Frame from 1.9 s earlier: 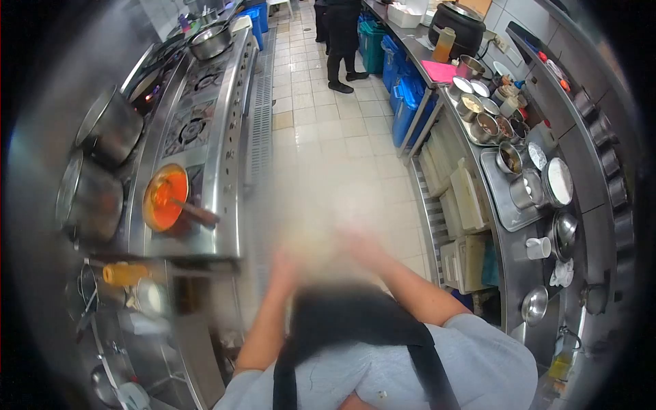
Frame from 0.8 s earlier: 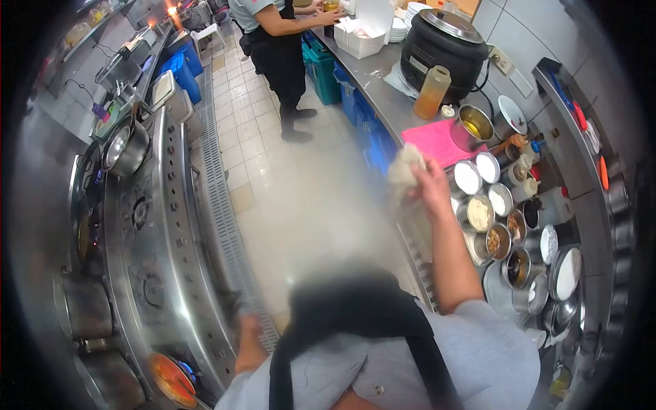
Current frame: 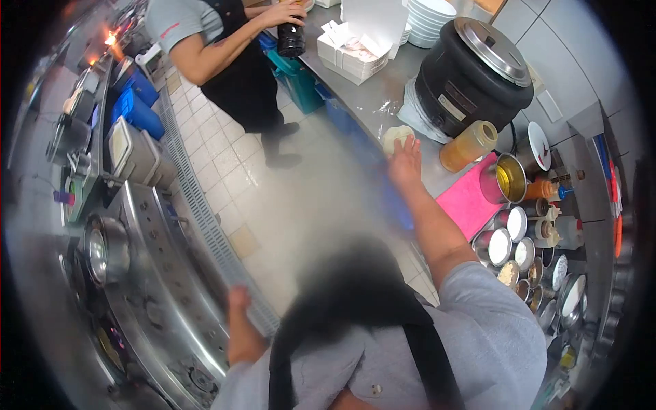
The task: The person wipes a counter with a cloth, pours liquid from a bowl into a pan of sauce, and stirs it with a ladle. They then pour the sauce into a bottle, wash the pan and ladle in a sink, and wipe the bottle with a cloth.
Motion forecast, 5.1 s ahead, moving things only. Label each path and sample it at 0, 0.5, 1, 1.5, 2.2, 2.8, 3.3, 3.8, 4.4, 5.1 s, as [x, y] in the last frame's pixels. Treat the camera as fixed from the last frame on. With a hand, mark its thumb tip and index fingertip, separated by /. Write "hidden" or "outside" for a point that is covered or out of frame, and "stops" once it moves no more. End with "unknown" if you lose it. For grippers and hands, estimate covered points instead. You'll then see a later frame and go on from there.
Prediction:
pale yellow cloth: [396, 138] [386, 71] [382, 79] [392, 133] [417, 151] hidden hidden [428, 200] [450, 319] outside
left hand: [246, 283]/[245, 281] [262, 221]/[263, 218] [239, 214]/[241, 216] [240, 163]/[242, 164] [362, 128]/[364, 123] [433, 136]/[429, 137] [461, 171]/[458, 161] [420, 188]/[427, 180] [452, 307]/[457, 304] outside
right hand: [391, 154]/[399, 137] [389, 84]/[389, 75] [378, 98]/[384, 87] [391, 162]/[395, 148] [419, 181]/[417, 167] [423, 182]/[424, 171] [416, 183]/[428, 173] [317, 334]/[314, 337] [316, 342]/[314, 341] [324, 394]/[319, 390]

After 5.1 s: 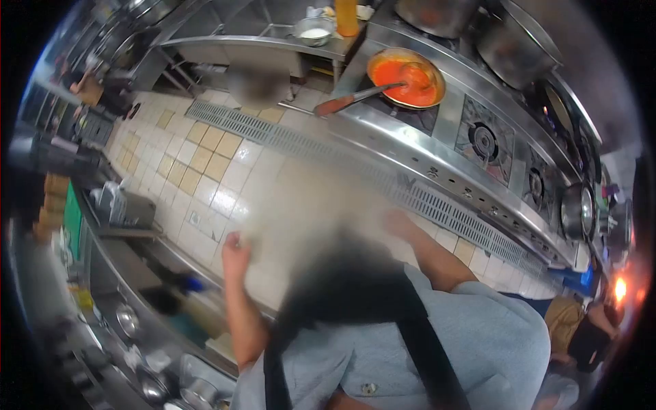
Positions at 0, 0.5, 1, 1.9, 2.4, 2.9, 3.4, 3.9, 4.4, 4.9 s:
pale yellow cloth: [249, 242] [349, 160] [446, 134] [512, 125] [515, 171] [512, 173] [512, 173] [512, 173] [512, 173] hidden
metal ladle with wooden handle: [367, 93] [367, 93] [367, 93] [367, 93] [367, 93] [367, 93] [367, 93] [386, 86] [397, 116] [451, 110]
left hand: [250, 238]/[245, 232] [320, 178]/[323, 160] [253, 207]/[259, 201] [334, 183]/[331, 185] [318, 195]/[315, 191] [279, 222]/[277, 218] [263, 224]/[260, 222] [257, 236]/[260, 236] [212, 179]/[211, 182] [244, 178]/[241, 182]
right hand: [374, 220]/[376, 215] [377, 154]/[376, 145] [437, 146]/[441, 132] [515, 126]/[515, 126] [513, 178]/[515, 171] [460, 157]/[460, 154] [370, 98]/[353, 106] [366, 79]/[360, 81] [368, 123]/[366, 128] [414, 137]/[421, 135]

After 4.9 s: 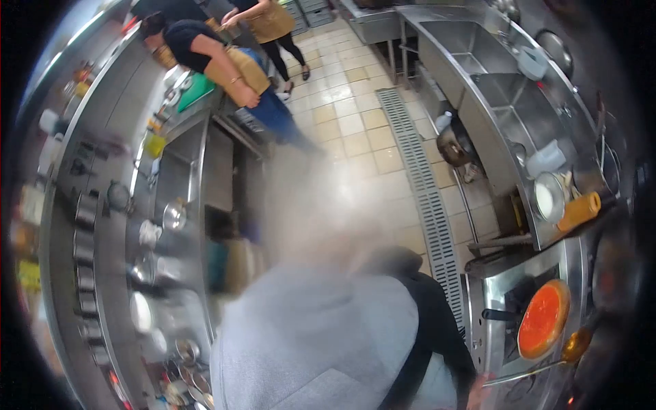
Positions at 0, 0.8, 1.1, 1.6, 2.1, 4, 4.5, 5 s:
metal ladle with wooden handle: [528, 373] [522, 346] [523, 344] [527, 349] [531, 351] [549, 333] [524, 351] [499, 367]
left hand: [377, 234]/[372, 230] [364, 240]/[358, 235] [364, 242]/[357, 238] [367, 235]/[362, 235] [366, 236]/[358, 234] [348, 222]/[341, 222] unknown
right hand: [491, 374]/[497, 370] [507, 356]/[498, 350] [506, 356]/[503, 349] [502, 354]/[494, 357] [497, 355]/[491, 354] [494, 345]/[486, 344] unknown

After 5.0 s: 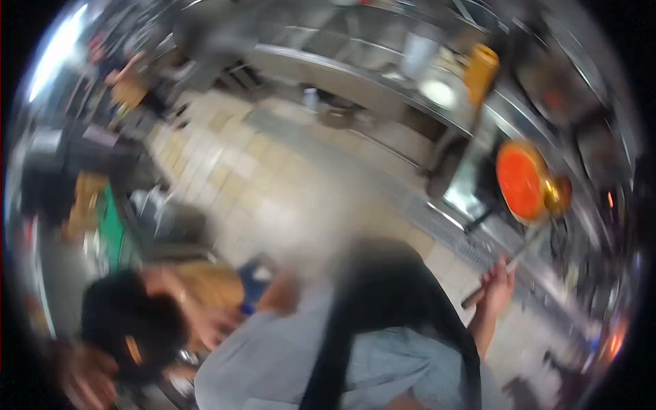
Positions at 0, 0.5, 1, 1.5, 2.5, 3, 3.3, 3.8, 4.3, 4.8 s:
metal ladle with wooden handle: [521, 249] [519, 245] [507, 207] [502, 211] [502, 201] stops
left hand: [317, 248]/[313, 245] [315, 210]/[317, 206] [330, 199]/[336, 196] [380, 121]/[385, 117] [442, 108]/[451, 95] [444, 97]/[456, 95] [434, 104]/[454, 102] [443, 93]/[450, 97] [435, 107]/[453, 102] [441, 99]/[452, 97]
right hand: [502, 257]/[502, 254] [491, 265]/[492, 266] [505, 221]/[498, 217] [490, 213]/[483, 211] [484, 249]/[474, 238] [375, 267]/[367, 268] [342, 271]/[336, 276] [374, 267]/[370, 274] [360, 271]/[358, 274] [363, 268]/[358, 270]

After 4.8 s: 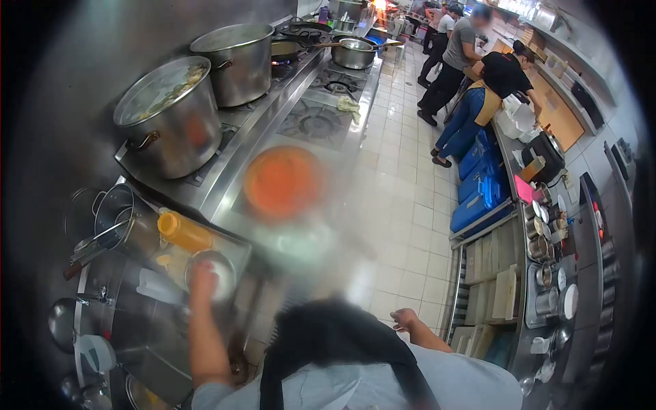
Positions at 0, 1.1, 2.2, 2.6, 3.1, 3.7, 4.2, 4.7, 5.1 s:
left hand: [216, 276]/[211, 264] [216, 277]/[211, 262] [109, 299]/[109, 295] [175, 321]/[173, 318] [196, 329]/[191, 327] [194, 327]/[189, 330] stops
right hand: [390, 313]/[391, 315] [387, 310]/[390, 314] [388, 313]/[387, 306] [386, 333]/[385, 330] [384, 292]/[386, 291] [406, 286]/[408, 287] [391, 279]/[393, 275] [391, 283]/[393, 280] [390, 284]/[390, 282]

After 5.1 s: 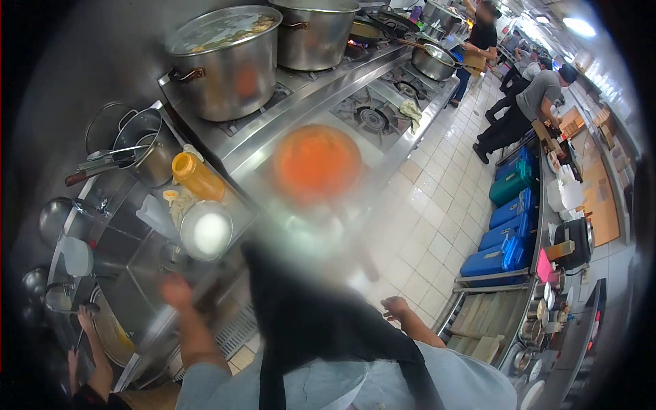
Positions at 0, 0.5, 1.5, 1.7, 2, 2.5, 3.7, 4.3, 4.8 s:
metal ladle with wooden handle: [342, 207] [342, 207] [342, 207] [342, 207] [342, 207] [328, 197] [371, 190] [346, 201] [383, 194]
left hand: [175, 271]/[171, 274] [177, 270]/[174, 273] [176, 269]/[174, 271] [175, 269]/[172, 271] [177, 268]/[174, 270] [177, 270]/[175, 272] [194, 256]/[188, 254] [198, 253]/[192, 253] [204, 251]/[202, 252]
right hand: [380, 303]/[381, 301] [381, 308]/[385, 305] [387, 306]/[391, 307] [392, 305]/[396, 303] [389, 272]/[383, 279] [353, 223]/[338, 230] [383, 232]/[386, 212] [381, 218]/[368, 216] [395, 233]/[393, 215]

